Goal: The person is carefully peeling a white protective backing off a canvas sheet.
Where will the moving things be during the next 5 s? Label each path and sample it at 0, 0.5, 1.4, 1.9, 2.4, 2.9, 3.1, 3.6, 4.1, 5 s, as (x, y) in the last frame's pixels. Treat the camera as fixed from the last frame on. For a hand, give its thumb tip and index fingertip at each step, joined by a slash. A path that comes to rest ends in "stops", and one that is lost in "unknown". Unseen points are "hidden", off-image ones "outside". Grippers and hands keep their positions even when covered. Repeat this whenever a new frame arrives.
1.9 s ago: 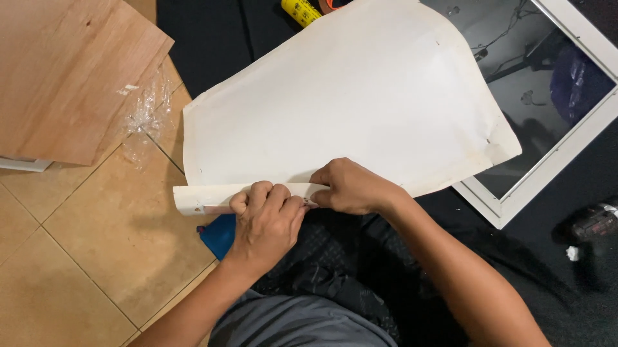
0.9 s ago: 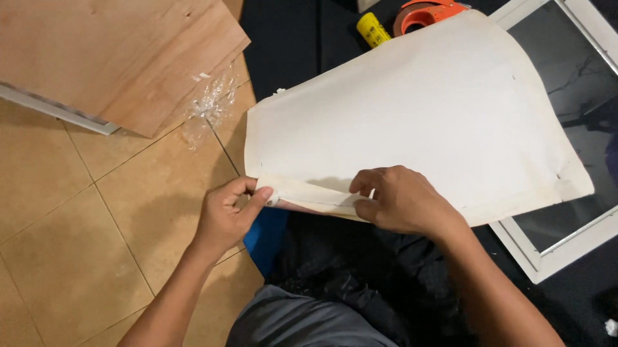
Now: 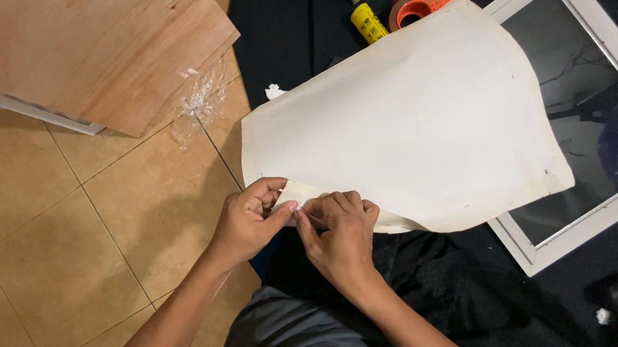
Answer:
left hand: (294, 206)/(291, 191) (299, 203)/(290, 187) (310, 204)/(303, 220) (303, 206)/(293, 224) (310, 209)/(300, 220) (310, 206)/(313, 212) (304, 214)/(294, 224) (314, 215)/(275, 223) (312, 218)/(273, 223) (321, 212)/(279, 210)
right hand: (297, 213)/(306, 218) (302, 214)/(309, 224) (309, 218)/(313, 220) (307, 221)/(315, 224) (307, 222)/(313, 225) (309, 218)/(314, 227) (314, 218)/(315, 225) (317, 225)/(327, 231) (320, 226)/(322, 232) (320, 232)/(327, 233)

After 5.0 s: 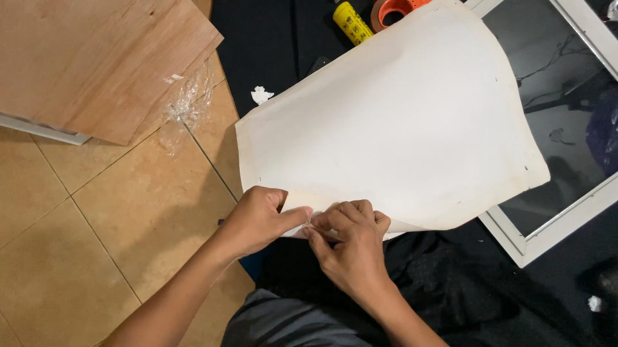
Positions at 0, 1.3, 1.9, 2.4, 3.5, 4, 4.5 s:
white canvas sheet with backing: (392, 123) (400, 129) (376, 163) (283, 119) (344, 133) (359, 129) (350, 124)
left hand: (308, 211)/(264, 211) (288, 230)/(295, 217) (262, 136)/(257, 137) (150, 205)/(152, 190) (365, 261)/(362, 212) (353, 237)/(358, 230) (358, 216)/(363, 213)
right hand: (307, 232)/(314, 232) (311, 254)/(321, 245) (460, 216)/(453, 218) (435, 125)/(434, 109) (455, 216)/(459, 184) (518, 211)/(508, 216) (367, 226)/(369, 212)

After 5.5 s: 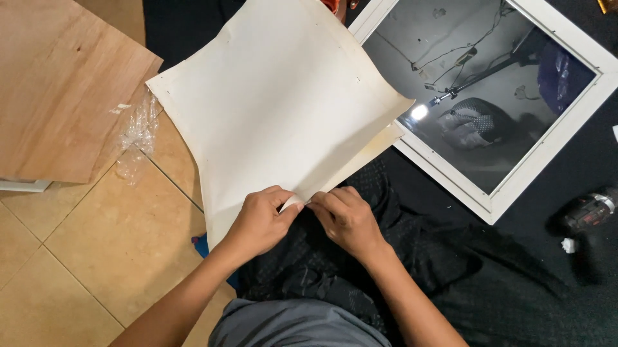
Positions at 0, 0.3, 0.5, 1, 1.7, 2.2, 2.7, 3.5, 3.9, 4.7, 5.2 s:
left hand: (296, 206)/(301, 207) (294, 205)/(294, 208) (301, 206)/(295, 213) (305, 202)/(301, 217) (305, 203)/(292, 222) (310, 200)/(297, 222) (306, 202)/(295, 213) (308, 207)/(303, 215) (308, 208)/(303, 213) (312, 215)/(316, 206) (322, 189)/(317, 185)
right hand: (312, 202)/(312, 200) (312, 203)/(312, 202) (312, 210)/(327, 195) (312, 206)/(311, 205) (314, 207)/(311, 206) (320, 202)/(314, 205) (318, 203)/(312, 207) (317, 209)/(313, 206) (319, 211)/(316, 205) (322, 211)/(328, 203) (321, 208)/(311, 202)

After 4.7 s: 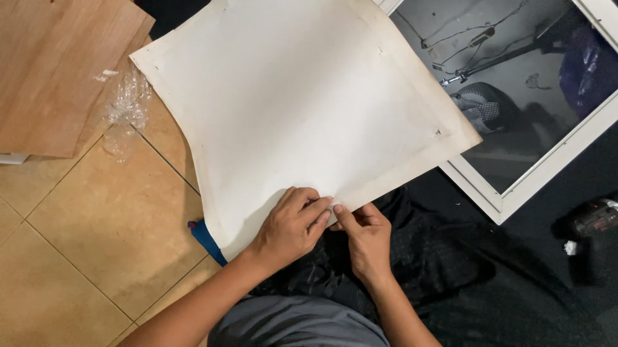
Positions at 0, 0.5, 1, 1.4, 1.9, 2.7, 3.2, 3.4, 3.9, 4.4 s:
white canvas sheet with backing: (295, 111) (286, 105) (275, 109) (278, 108) (288, 122) (291, 126) (286, 126) (288, 126) (278, 117) (265, 110)
left hand: (327, 212)/(331, 203) (342, 187)/(336, 181) (303, 175)/(304, 194) (336, 199)/(340, 204) (319, 168)/(329, 141) (330, 183)/(330, 144) (331, 181)/(330, 143) (331, 182)/(329, 143) (304, 211)/(309, 208) (284, 199)/(284, 193)
right hand: (336, 207)/(342, 197) (338, 206)/(327, 199) (319, 201)/(313, 197) (313, 213)/(311, 208) (321, 220)/(313, 201) (340, 224)/(335, 219) (326, 216)/(329, 217) (328, 224)/(332, 209) (328, 207)/(318, 195) (313, 206)/(338, 176)

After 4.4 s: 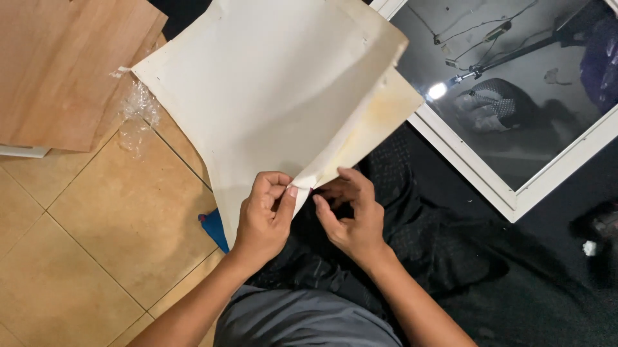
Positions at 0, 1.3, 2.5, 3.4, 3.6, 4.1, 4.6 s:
white canvas sheet with backing: (272, 101) (291, 96) (285, 96) (283, 96) (283, 97) (287, 96) (290, 91)
left hand: (291, 190)/(290, 184) (320, 179)/(322, 193) (317, 175)/(317, 190) (327, 165)/(310, 191) (330, 167)/(310, 191) (321, 186)/(335, 141) (326, 183)/(318, 167)
right hand: (319, 197)/(344, 167) (330, 180)/(330, 173) (332, 179)/(332, 175) (345, 168)/(337, 170) (337, 172)/(333, 175) (334, 182)/(329, 173) (344, 175)/(340, 172)

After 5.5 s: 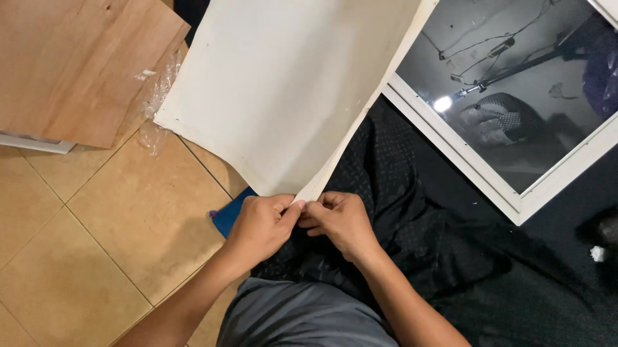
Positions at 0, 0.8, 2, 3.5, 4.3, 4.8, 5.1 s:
white canvas sheet with backing: (285, 82) (281, 85) (288, 72) (292, 77) (334, 94) (339, 86) (336, 88)
left hand: (298, 198)/(276, 225) (316, 199)/(307, 223) (306, 184)/(302, 192) (309, 203)/(291, 120) (307, 195)/(313, 186) (312, 184)/(320, 179) (309, 176)/(318, 176)
right hand: (305, 203)/(305, 213) (317, 209)/(317, 215) (317, 195)/(327, 189) (370, 161)/(398, 147) (398, 162)/(424, 143) (328, 168)/(332, 165) (322, 176)/(322, 180)

